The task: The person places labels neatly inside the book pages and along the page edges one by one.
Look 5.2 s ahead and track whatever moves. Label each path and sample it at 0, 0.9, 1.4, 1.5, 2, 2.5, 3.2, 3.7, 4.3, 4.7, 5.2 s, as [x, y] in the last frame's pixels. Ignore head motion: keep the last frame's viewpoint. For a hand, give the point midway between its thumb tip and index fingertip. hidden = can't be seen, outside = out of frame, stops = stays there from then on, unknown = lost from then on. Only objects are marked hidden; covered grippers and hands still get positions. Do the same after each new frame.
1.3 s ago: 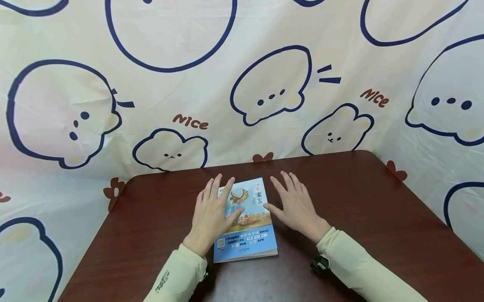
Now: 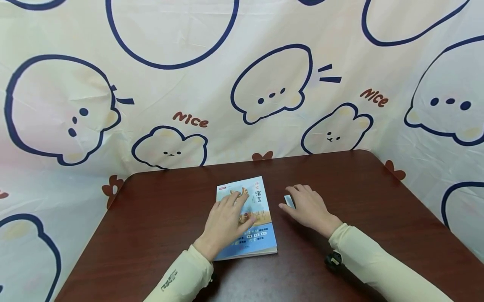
left hand: [247, 205] [262, 233] [263, 239] [262, 240] [261, 242] [260, 243] [263, 234] [259, 246] [255, 230] [237, 223] [219, 219]
right hand: [279, 197] [282, 202] [284, 203] [284, 203] [280, 205] [277, 206] [278, 210] [275, 212] [274, 215] [270, 219] [267, 224]

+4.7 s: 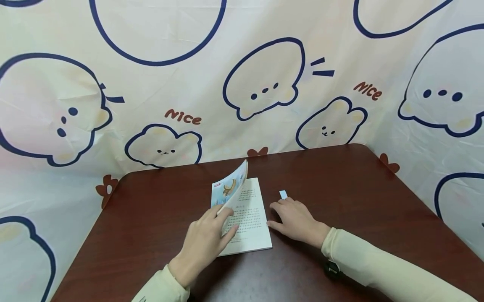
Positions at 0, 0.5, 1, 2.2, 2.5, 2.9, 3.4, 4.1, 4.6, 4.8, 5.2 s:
paperback book with blue illustrated cover: [239, 213] [235, 214] [228, 212] [215, 215] stops
left hand: [231, 221] [213, 217] [196, 217] [190, 225] [198, 223] [209, 211] [212, 210] [218, 214] [218, 218] [219, 220] [220, 222]
right hand: [265, 215] [262, 220] [262, 226] stops

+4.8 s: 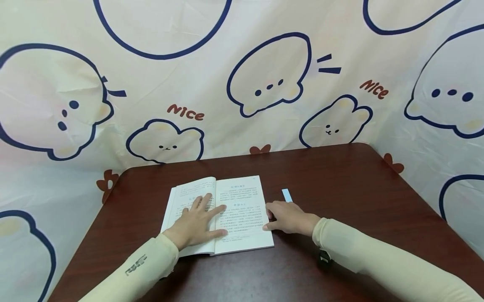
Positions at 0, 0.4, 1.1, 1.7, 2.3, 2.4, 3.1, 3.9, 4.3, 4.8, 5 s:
light blue sticky label pad: [287, 196] [287, 196] [287, 196] [287, 196] [287, 196] [287, 196] [287, 200] [287, 201] [288, 201] [287, 207] [288, 207]
right hand: [264, 225] [264, 224] [265, 208] [279, 196] [282, 198] [283, 198] [283, 199] [282, 203] [282, 200] [280, 195] [280, 196]

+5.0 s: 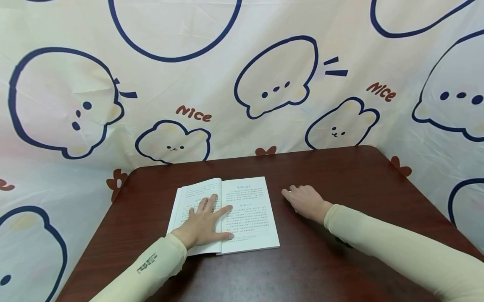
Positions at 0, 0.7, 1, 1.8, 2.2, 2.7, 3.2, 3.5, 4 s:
light blue sticky label pad: [295, 208] [298, 208] [300, 208] [298, 201] [299, 200] [302, 198] stops

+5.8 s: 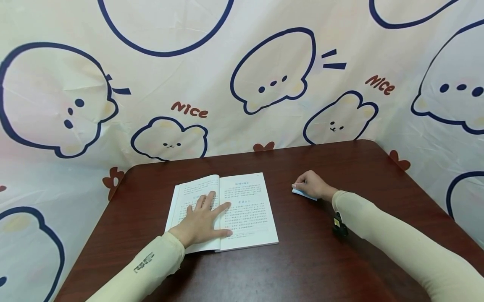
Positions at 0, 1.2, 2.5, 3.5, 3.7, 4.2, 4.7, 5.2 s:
single pale blue label strip: [297, 186] [303, 170] [298, 175] [293, 176] [289, 179] [281, 184] [274, 186] [270, 188]
right hand: [289, 187] [295, 171] [293, 174] [288, 176] [285, 179] [275, 184] [268, 186] [264, 188]

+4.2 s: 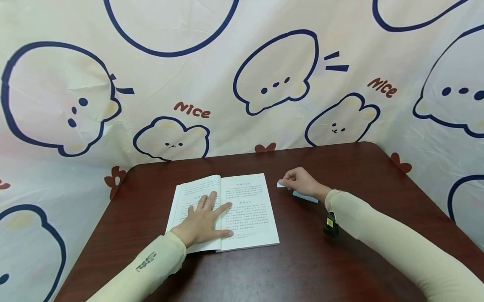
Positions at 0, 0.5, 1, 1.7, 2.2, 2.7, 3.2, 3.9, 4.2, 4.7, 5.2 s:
single pale blue label strip: [282, 185] [276, 187] [271, 188] [266, 188] [262, 187] stops
right hand: [276, 185] [270, 187] [266, 189] [260, 186] stops

